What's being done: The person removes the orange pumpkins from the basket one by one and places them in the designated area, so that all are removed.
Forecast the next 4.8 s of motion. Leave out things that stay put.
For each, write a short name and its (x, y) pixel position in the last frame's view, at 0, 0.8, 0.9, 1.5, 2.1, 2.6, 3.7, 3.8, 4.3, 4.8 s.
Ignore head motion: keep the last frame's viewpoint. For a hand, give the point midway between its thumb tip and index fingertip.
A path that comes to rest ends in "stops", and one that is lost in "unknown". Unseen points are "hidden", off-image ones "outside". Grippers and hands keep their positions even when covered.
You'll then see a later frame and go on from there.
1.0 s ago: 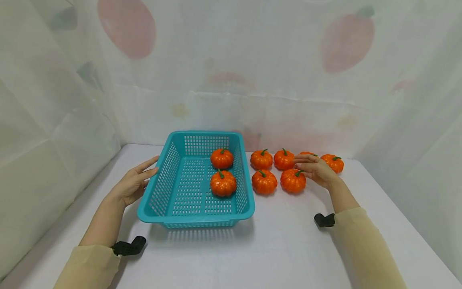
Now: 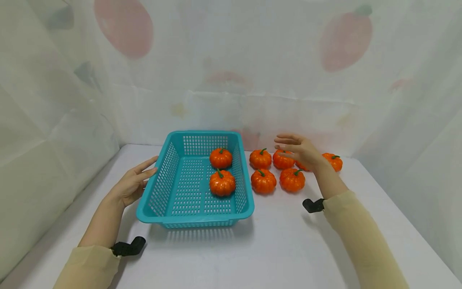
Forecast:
orange toy pumpkin: (222, 184) (222, 184) (222, 184) (222, 184) (222, 184) (222, 184) (210, 183) (209, 181) (208, 166) (220, 149)
right hand: (274, 140) (233, 146) (228, 148) (210, 158) (204, 166) (204, 178) (199, 179) (199, 178) (200, 164) (211, 147)

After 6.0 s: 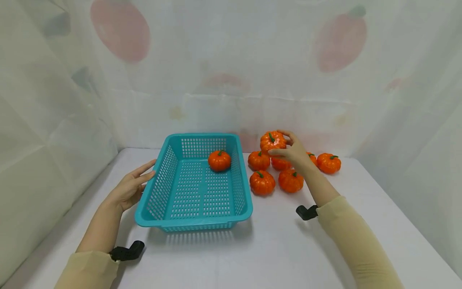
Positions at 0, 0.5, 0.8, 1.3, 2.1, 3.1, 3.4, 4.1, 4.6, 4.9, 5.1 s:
orange toy pumpkin: hidden (293, 146) (305, 150) (315, 161) (318, 173) (316, 179) (316, 180) (316, 180) (316, 180) (316, 180) hidden

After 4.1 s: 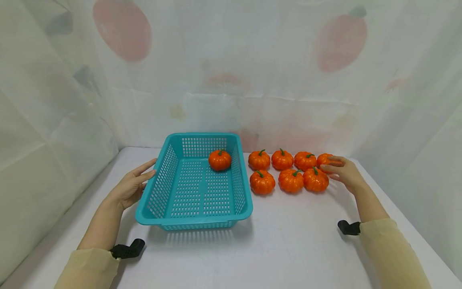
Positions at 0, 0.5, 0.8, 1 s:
right hand: (320, 161) (314, 137) (288, 120) (270, 113)

